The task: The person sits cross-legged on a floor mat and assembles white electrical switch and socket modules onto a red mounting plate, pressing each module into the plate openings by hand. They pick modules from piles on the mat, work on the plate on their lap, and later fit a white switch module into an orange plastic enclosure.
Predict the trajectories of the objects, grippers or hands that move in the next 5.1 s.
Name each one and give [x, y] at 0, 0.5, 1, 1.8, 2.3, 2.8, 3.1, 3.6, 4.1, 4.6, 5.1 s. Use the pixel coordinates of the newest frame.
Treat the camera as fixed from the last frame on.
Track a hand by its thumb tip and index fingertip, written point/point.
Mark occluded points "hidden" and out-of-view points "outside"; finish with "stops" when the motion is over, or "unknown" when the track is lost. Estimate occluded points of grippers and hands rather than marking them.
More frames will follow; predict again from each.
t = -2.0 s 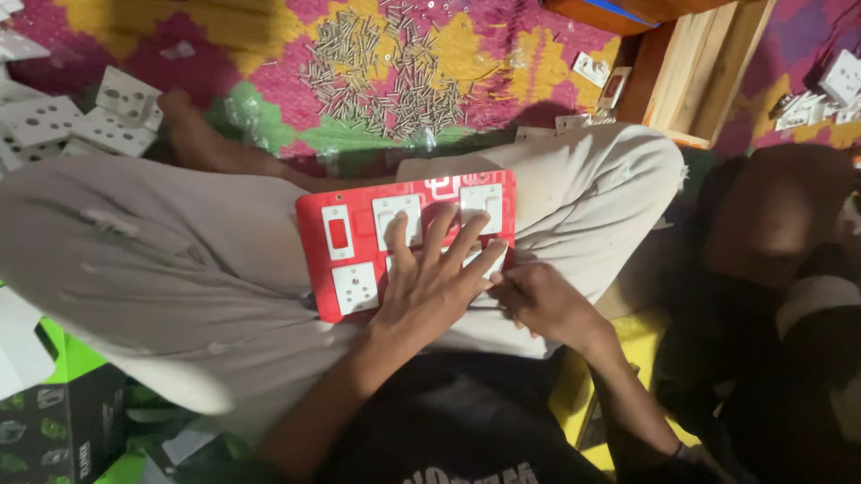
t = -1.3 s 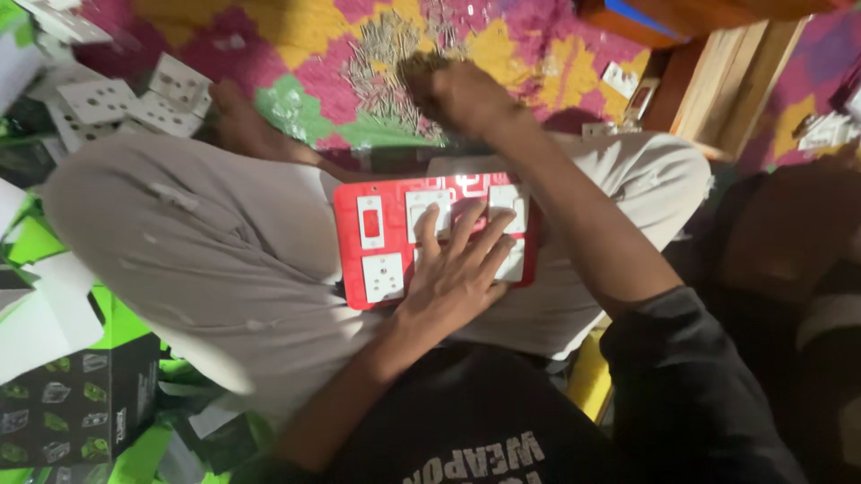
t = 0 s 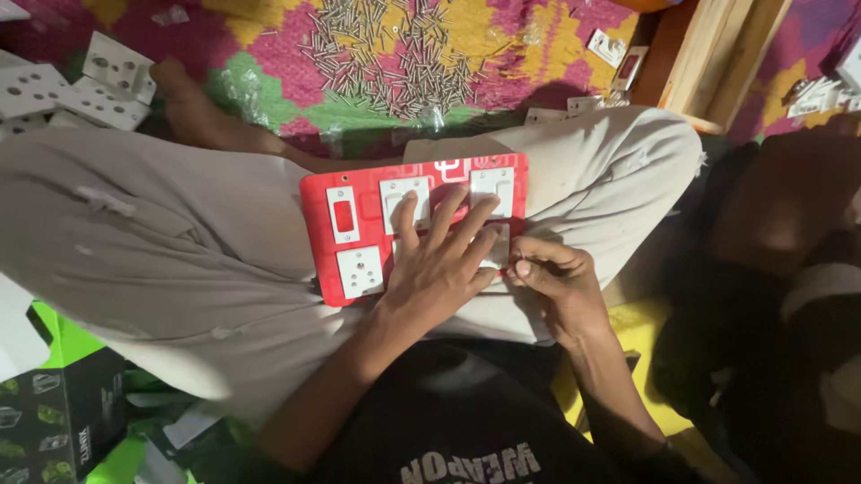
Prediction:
red switchboard plate with white switches: [414, 227] [415, 228] [415, 229] [416, 226] [420, 225] [417, 226] [414, 224] [471, 184] [397, 226] [415, 230] [412, 233]
left hand: [493, 279]/[487, 232] [492, 272]/[489, 227] [493, 274]/[489, 225] [488, 268]/[487, 224] [487, 266]/[489, 225] [488, 253]/[494, 224] [476, 245]/[490, 221] [456, 257]/[485, 244] [370, 264]/[377, 210] [394, 248]/[405, 220] [387, 245]/[398, 227]
right hand: [523, 265]/[519, 247] [522, 245]/[519, 239] [502, 238]/[504, 233] [506, 233]/[514, 228] [511, 223]/[519, 224] [570, 187]/[561, 201] [542, 60]/[539, 54] [456, 5]/[469, 5] outside/[495, 2] [460, 150]/[454, 139] [458, 153]/[452, 143]

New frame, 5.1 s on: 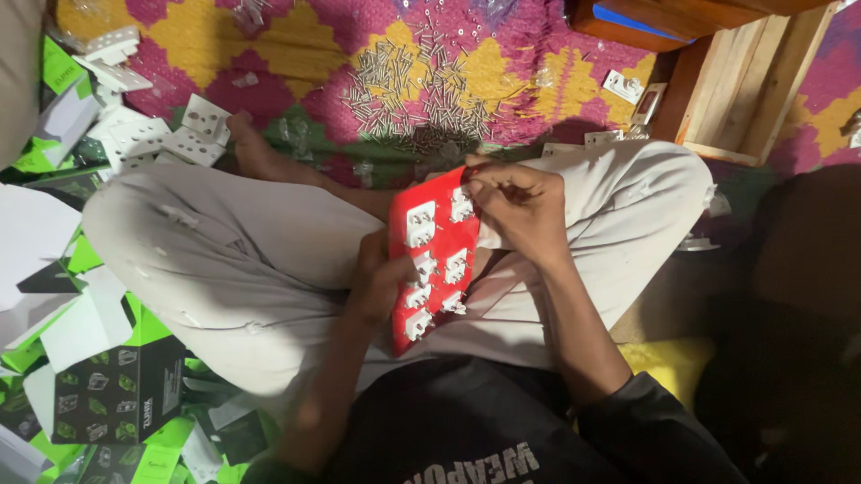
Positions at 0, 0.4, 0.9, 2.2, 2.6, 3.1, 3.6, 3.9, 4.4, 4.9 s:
red switchboard plate with white switches: [435, 258] [431, 258] [433, 258] [442, 256] [442, 256] [444, 256] [445, 256] [445, 257] [442, 260] [350, 220]
left hand: [410, 269]/[423, 253] [407, 274]/[422, 250] [407, 274]/[423, 244] [420, 276]/[442, 243] [420, 275]/[441, 240] [422, 275]/[445, 238] [423, 279]/[443, 244] [424, 276]/[445, 235] [422, 283]/[425, 224] [361, 289]/[340, 245]
right hand: [477, 186]/[471, 177] [471, 191]/[468, 182] [469, 196]/[465, 183] [484, 223]/[467, 207] [499, 233]/[459, 201] [486, 234]/[464, 197] [466, 237]/[464, 200] [451, 239]/[459, 203] [465, 123]/[479, 152] [458, 87]/[452, 83]

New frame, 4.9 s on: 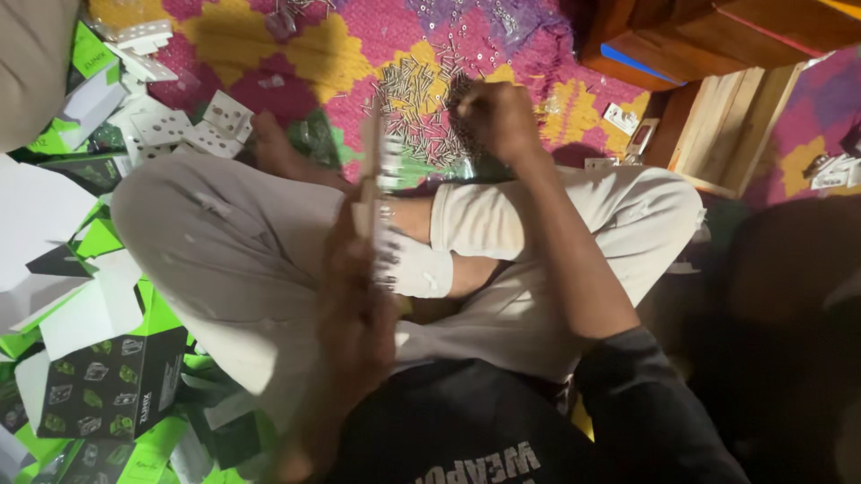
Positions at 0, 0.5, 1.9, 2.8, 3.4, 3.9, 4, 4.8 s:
red switchboard plate with white switches: [377, 222] [454, 259] [452, 244] [450, 244] [464, 261] [460, 270] [459, 272] [454, 276]
left hand: [379, 289]/[369, 244] [513, 311]/[543, 287] [508, 292]/[513, 267] [503, 295]/[515, 277] [487, 319]/[536, 292] [482, 322]/[523, 304] [484, 320]/[523, 305] [465, 334]/[521, 317]
right hand: [468, 108]/[463, 104] [485, 143]/[482, 122] [519, 287]/[534, 273] [519, 303]/[526, 291] [544, 306]/[560, 290] [522, 329]/[538, 306] [521, 334]/[542, 308] [530, 328]/[537, 312]

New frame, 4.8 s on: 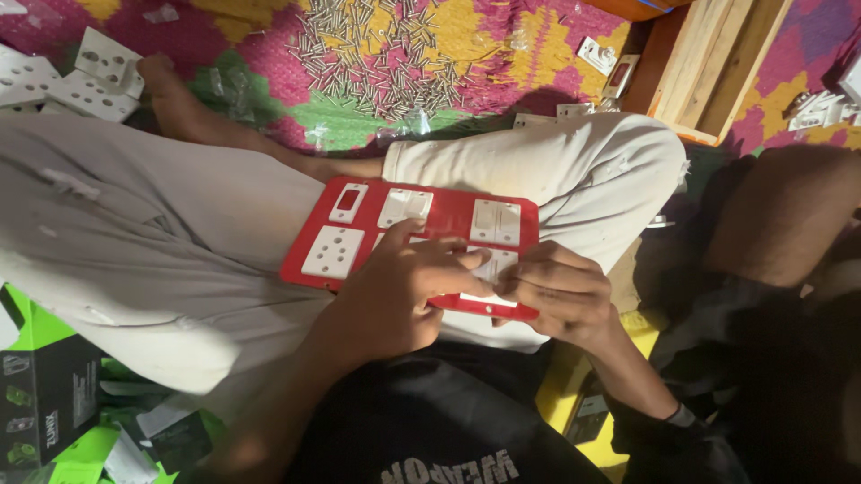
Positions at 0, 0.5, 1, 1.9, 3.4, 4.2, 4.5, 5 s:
red switchboard plate with white switches: [413, 246] [412, 245] [371, 156] [340, 194] [390, 191] [390, 190] [393, 193] [397, 188]
left hand: [429, 310]/[489, 288] [426, 301]/[488, 281] [339, 220]/[338, 139] [344, 207]/[301, 126] [405, 208]/[384, 126] [405, 208]/[383, 122] [408, 209]/[398, 129] [410, 213]/[397, 126]
right hand: [500, 299]/[507, 282] [493, 310]/[501, 279] outside outside [393, 126]/[394, 113] [406, 134]/[404, 111] [408, 133]/[411, 112] [411, 123]/[419, 116]

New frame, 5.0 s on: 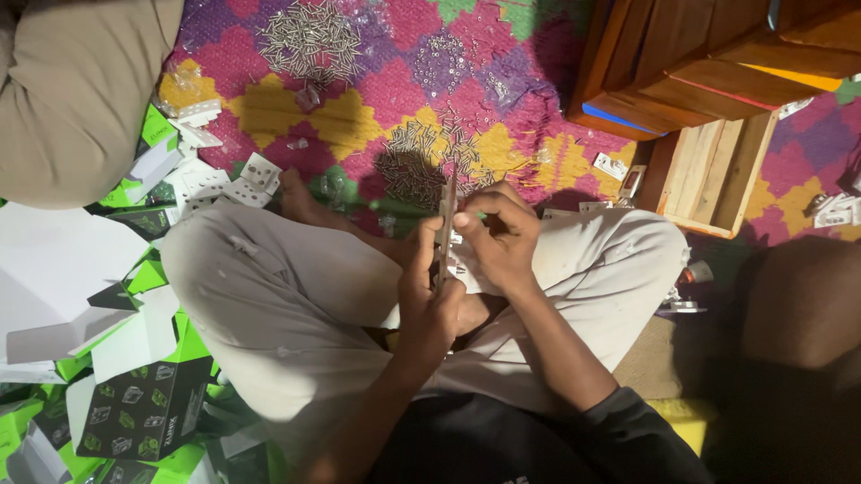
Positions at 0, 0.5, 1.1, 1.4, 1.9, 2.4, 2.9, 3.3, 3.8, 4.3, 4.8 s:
red switchboard plate with white switches: [445, 262] [444, 263] [443, 259] [440, 271] [443, 268] [435, 266] [428, 262] [437, 265] stops
left hand: [454, 281]/[447, 218] [447, 276]/[445, 218] [450, 273]/[448, 225] [443, 273]/[442, 232] [457, 267]/[447, 227] [437, 282]/[427, 220] [432, 279]/[413, 201] [441, 286]/[408, 195] [444, 268]/[419, 185] [450, 272]/[421, 197] [440, 274]/[427, 198]
right hand: [458, 217]/[464, 212] [454, 223]/[458, 211] [456, 222]/[456, 212] [443, 229]/[449, 217] [448, 223]/[452, 214] [440, 229]/[444, 217] [436, 222]/[438, 208] [437, 206]/[439, 187] [436, 211]/[433, 203] [428, 206]/[427, 195] [425, 196]/[425, 191]

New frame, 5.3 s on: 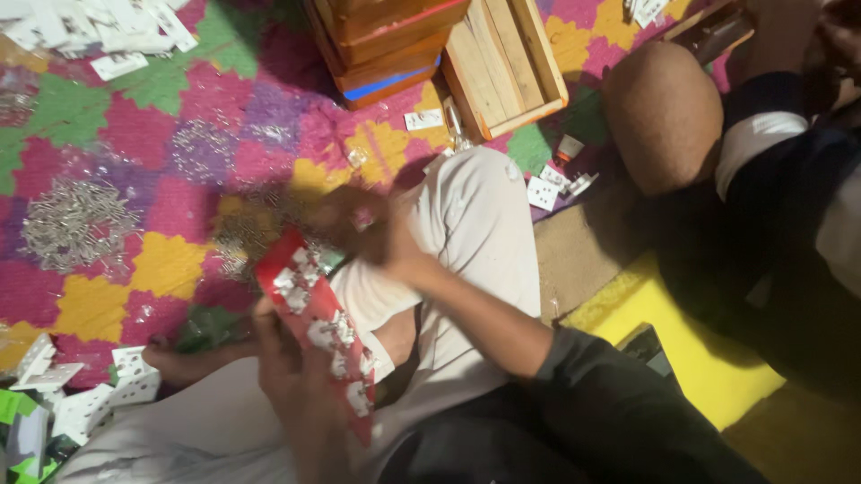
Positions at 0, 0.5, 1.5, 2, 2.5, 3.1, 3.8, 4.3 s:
red switchboard plate with white switches: [320, 329] [340, 311] [209, 331] [370, 381] [377, 354] [397, 345] stops
orange wooden enclosure box: [502, 65] [505, 47] [575, 169] [435, 239] [402, 339] stops
left hand: [324, 326]/[296, 290] [356, 329]/[313, 281] [267, 430]/[249, 428] [414, 483]/[436, 451] [425, 419]/[436, 394] [338, 345]/[298, 313] [303, 332]/[317, 319] [303, 334]/[324, 324]
right hand: [344, 213]/[318, 216] [522, 86]/[516, 95] [611, 219]/[588, 197] [546, 257]/[538, 236] [517, 270]/[504, 262] [466, 282]/[461, 242] [466, 272]/[457, 249] [471, 269]/[457, 247]

